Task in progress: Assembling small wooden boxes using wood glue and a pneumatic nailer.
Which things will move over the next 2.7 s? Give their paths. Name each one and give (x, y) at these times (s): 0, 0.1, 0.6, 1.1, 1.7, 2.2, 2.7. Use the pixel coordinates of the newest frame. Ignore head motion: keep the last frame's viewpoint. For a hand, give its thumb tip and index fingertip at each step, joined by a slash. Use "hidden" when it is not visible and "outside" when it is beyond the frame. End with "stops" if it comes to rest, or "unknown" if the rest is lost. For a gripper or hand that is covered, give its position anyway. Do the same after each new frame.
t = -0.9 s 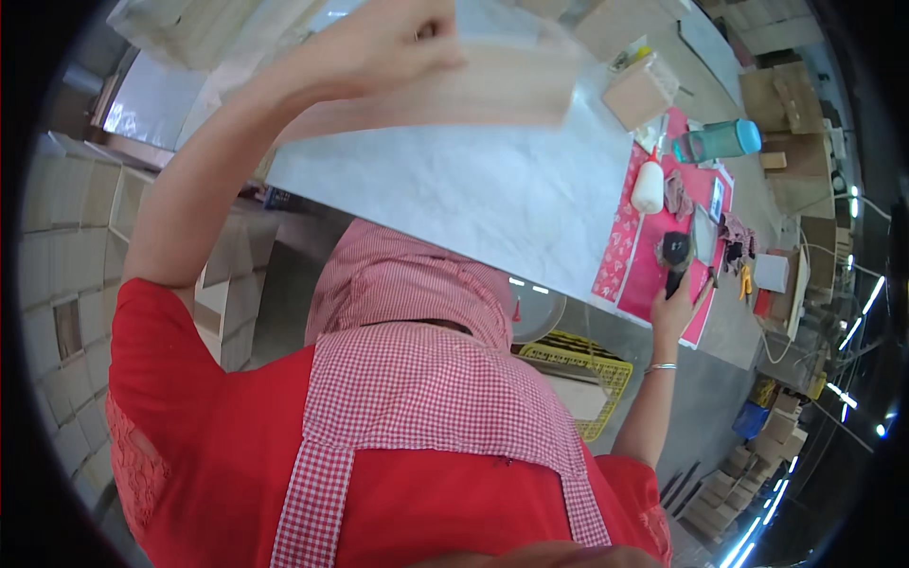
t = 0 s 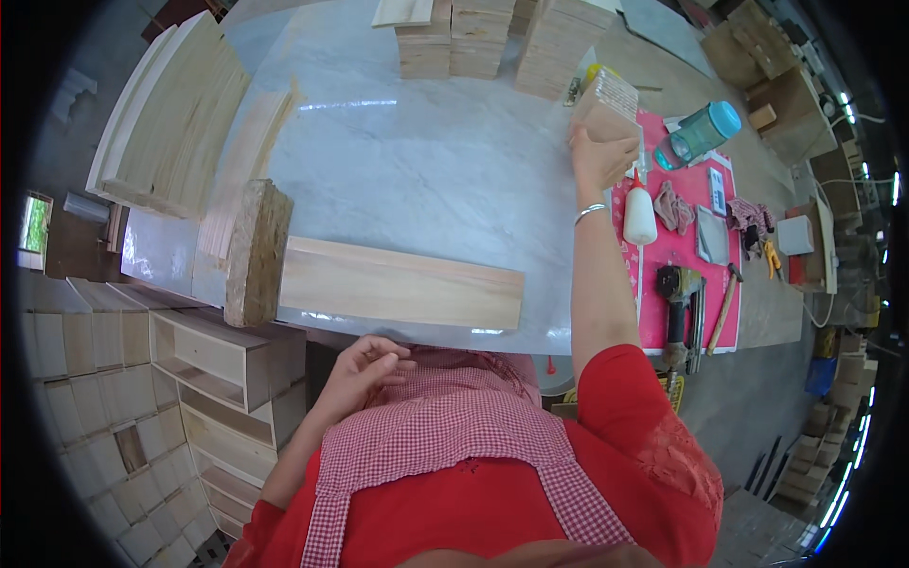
long light wooden plank: (402, 284) (402, 284) (402, 284) (407, 277) (430, 281) stops
small square wooden panel: (611, 125) (633, 158) (596, 334) (591, 324) (553, 301) (548, 301) (546, 300)
left hand: (392, 353)/(399, 343) (426, 370)/(432, 354) (567, 322)/(566, 265) (504, 316)/(517, 253) (519, 325)/(542, 250) stops
right hand: (582, 125)/(639, 140) (596, 150)/(650, 161) (602, 307)/(586, 282) (557, 312)/(558, 308) (509, 300)/(543, 260) stops

